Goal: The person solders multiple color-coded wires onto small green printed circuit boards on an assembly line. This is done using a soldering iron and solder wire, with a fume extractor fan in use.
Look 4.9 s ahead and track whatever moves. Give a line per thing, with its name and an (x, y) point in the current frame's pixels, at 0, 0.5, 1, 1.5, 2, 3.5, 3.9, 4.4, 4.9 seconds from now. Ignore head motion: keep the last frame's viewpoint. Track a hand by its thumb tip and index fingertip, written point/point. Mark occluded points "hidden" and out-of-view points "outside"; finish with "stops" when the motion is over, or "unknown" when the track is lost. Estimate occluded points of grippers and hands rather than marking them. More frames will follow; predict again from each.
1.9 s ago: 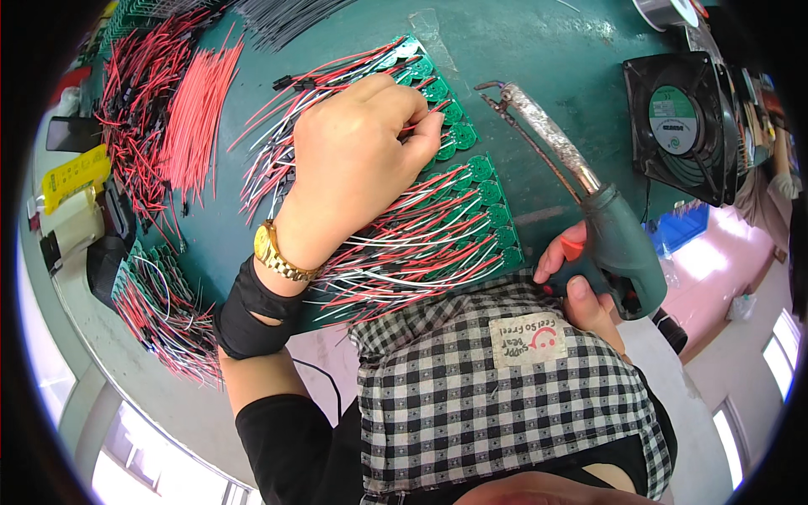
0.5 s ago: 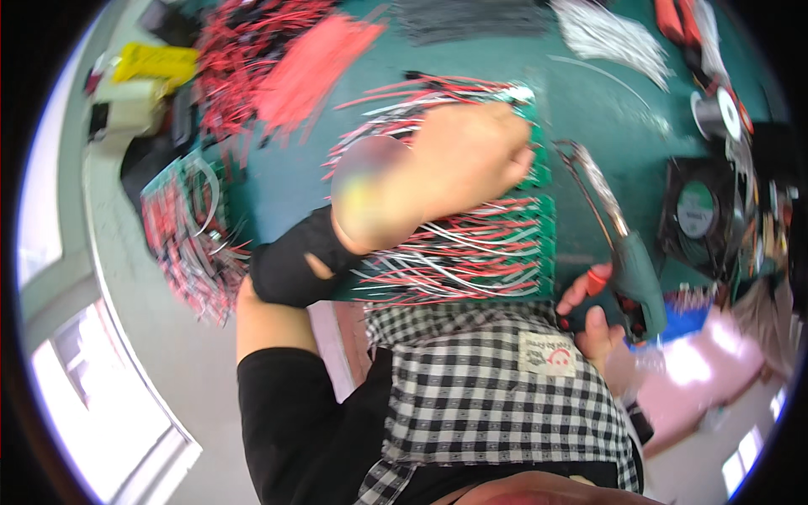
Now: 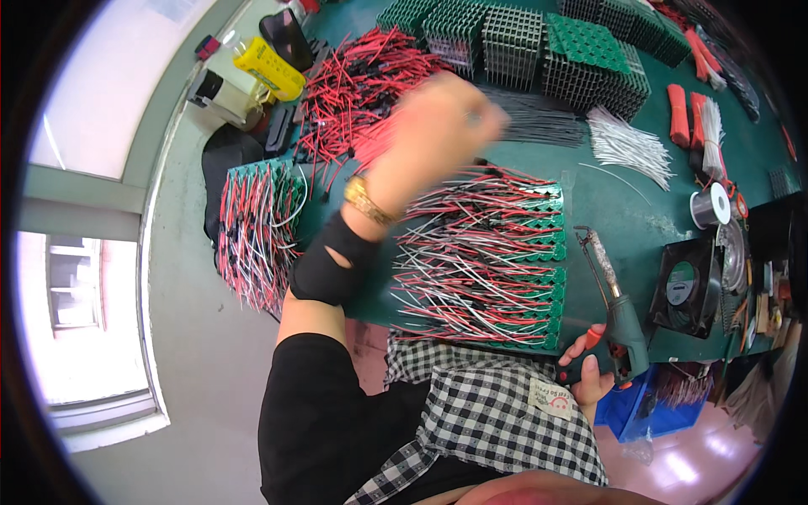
green soldering gun: (619, 313) (612, 311) (612, 312) (606, 316) (600, 318) (590, 346) (614, 361) (598, 343) (595, 342)
red and black connector wire: hidden hidden hidden (411, 36) (487, 74) (541, 243) stops
left hand: (489, 117)/(473, 110) (400, 34)/(389, 34) (405, 80)/(400, 75) (408, 30)/(406, 29) (483, 68)/(476, 65) (546, 241)/(545, 240) (547, 242)/(545, 240) (548, 240)/(547, 239) (553, 247)/(551, 244)
right hand: (590, 357)/(600, 326) (581, 353)/(592, 321) (577, 355)/(589, 322) (572, 358)/(586, 324) (567, 357)/(581, 325) (553, 381)/(566, 357) (567, 383)/(586, 350) (561, 376)/(572, 350) (560, 375)/(573, 353)

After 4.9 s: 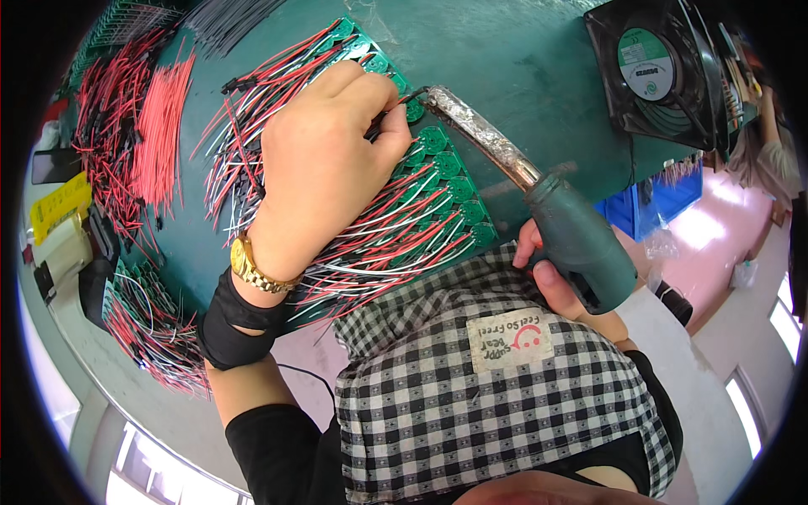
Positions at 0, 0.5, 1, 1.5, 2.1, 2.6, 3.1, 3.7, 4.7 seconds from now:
green soldering gun: (550, 199) (553, 201) (550, 197) (562, 201) (566, 221) (548, 225) (567, 224) (568, 224) (562, 232)
red and black connector wire: hidden hidden (298, 82) (407, 128) (387, 152) (389, 155) (390, 155) (403, 135) (398, 155)
left hand: (396, 108)/(388, 108) (389, 108)/(384, 109) (304, 74)/(311, 69) (385, 131)/(405, 122) (387, 137)/(390, 136) (391, 141)/(391, 142) (394, 140)/(395, 138) (409, 136)/(412, 120) (405, 142)/(407, 141)
right hand: (523, 272)/(526, 230) (525, 274)/(522, 221) (524, 264)/(518, 225) (530, 274)/(525, 214) (539, 290)/(532, 234) (526, 281)/(526, 251) (540, 278)/(536, 228) (537, 282)/(535, 231) (537, 281)/(535, 246)

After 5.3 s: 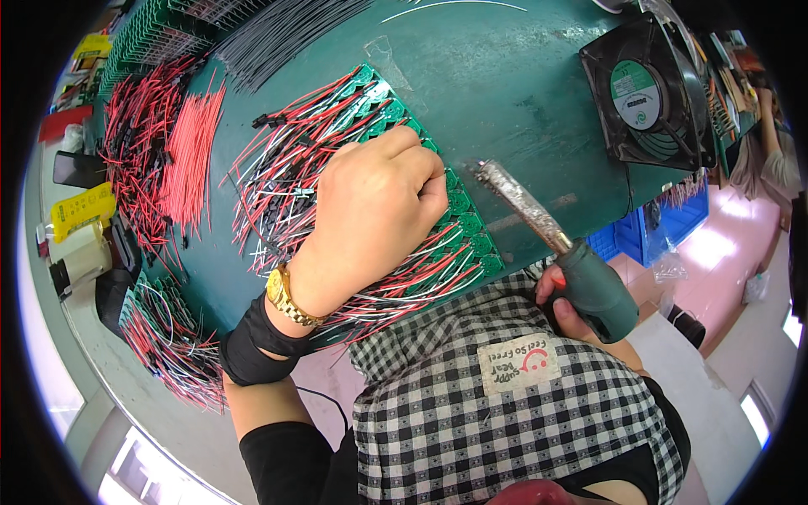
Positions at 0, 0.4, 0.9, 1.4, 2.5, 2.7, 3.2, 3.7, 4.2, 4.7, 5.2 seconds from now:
green soldering gun: (578, 263) (594, 251) (584, 250) (571, 250) (558, 250) (567, 248) (587, 230) (601, 211) (603, 211) (586, 233) (558, 261)
red and black connector wire: hidden hidden hidden hidden hidden hidden hidden hidden (209, 221) (402, 207) (408, 205)
left hand: (427, 175)/(427, 175) (431, 174)/(431, 175) (414, 211)/(432, 180) (425, 213)/(435, 179) (426, 212)/(433, 173) (426, 212)/(433, 175) (423, 209)/(432, 179) (360, 202)/(376, 171) (173, 179)/(182, 179) (421, 195)/(419, 194) (416, 193)/(416, 196)
right hand: (549, 308)/(548, 279) (563, 296)/(557, 277) (560, 312)/(556, 271) (552, 308)/(551, 276) (546, 305)/(541, 271) (548, 299)/(546, 272) (553, 275)/(553, 262) (570, 264)/(569, 224) (573, 267)/(570, 226) (554, 287)/(554, 251) (544, 312)/(540, 285)

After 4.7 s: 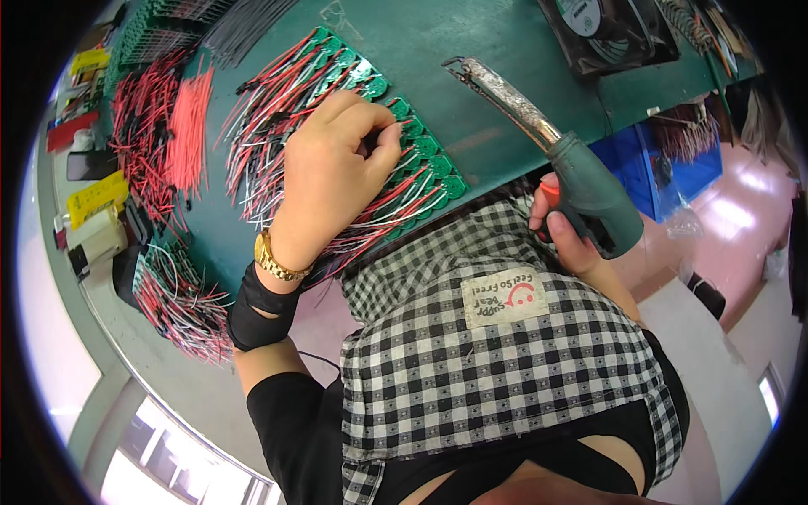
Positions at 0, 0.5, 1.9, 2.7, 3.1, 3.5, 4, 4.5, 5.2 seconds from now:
green soldering gun: (573, 159) (550, 193) (556, 194) (574, 181) (555, 188) (557, 189) (728, 196) (741, 85) (721, 142)
red and black connector wire: (374, 139) (383, 139) (392, 138) (392, 141) (392, 144) (391, 141) (387, 143) (384, 141) hidden
left hand: (392, 126)/(389, 124) (390, 128)/(388, 129) (397, 124)/(395, 126) (396, 125)/(395, 123) (396, 128)/(396, 125) (396, 128)/(395, 125) (395, 131)/(396, 131) (394, 131)/(392, 132) (185, 78)/(182, 85)
right hand: (545, 218)/(541, 179) (538, 247)/(533, 220) (538, 254)/(533, 218) (549, 236)/(541, 202) (539, 242)/(532, 220) (537, 243)/(530, 217) (683, 224)/(688, 171) (701, 96)/(708, 78) (686, 146)/(694, 118)

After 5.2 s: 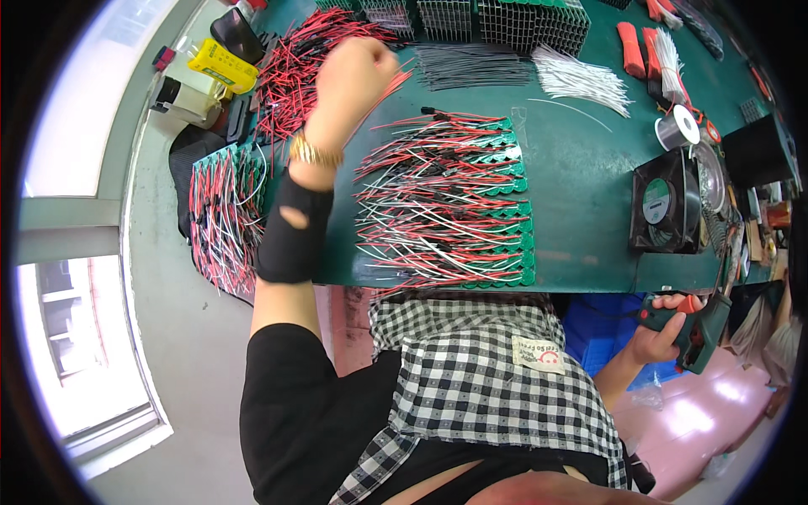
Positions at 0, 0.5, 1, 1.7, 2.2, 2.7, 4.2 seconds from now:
green soldering gun: (707, 316) (675, 314) (577, 280) (589, 300) (596, 332) (574, 334) (590, 335)
red and black connector wire: hidden hidden (499, 211) (516, 228) (510, 238) (510, 235) hidden
left hand: (396, 62)/(385, 63) (330, 41)/(327, 33) (509, 212)/(507, 211) (510, 231)/(512, 227) (517, 235)/(515, 234) (519, 233)/(517, 233) unknown
right hand: (681, 313)/(695, 296) (642, 319)/(649, 300) (555, 307)/(567, 296) (559, 318)/(562, 307) (561, 355)/(573, 322) (547, 357)/(553, 339) (554, 360)/(564, 329)

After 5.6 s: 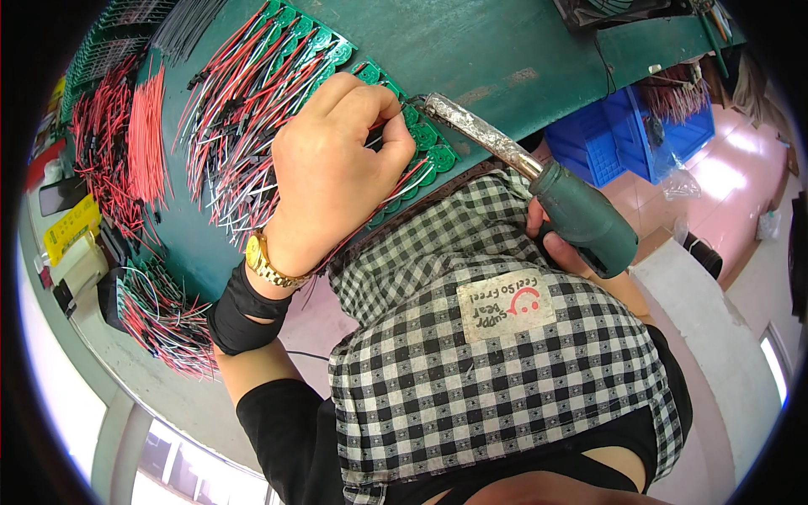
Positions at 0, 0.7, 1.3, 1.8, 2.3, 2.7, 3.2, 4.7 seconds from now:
green soldering gun: (555, 186) (570, 184) (587, 157) (580, 151) (573, 177) (569, 198) (572, 207) (572, 208)
red and black connector wire: hidden hidden hidden (44, 183) (389, 159) (390, 146) stops
left hand: (384, 112)/(385, 113) (386, 113)/(387, 111) (119, 119)/(117, 121) unknown
right hand: (543, 237)/(537, 200) (552, 245)/(541, 199) (567, 212)/(561, 168) (565, 211)/(555, 160) (551, 232)/(545, 209) (552, 251)/(546, 224) (556, 243)/(541, 213) (561, 247)/(542, 215)

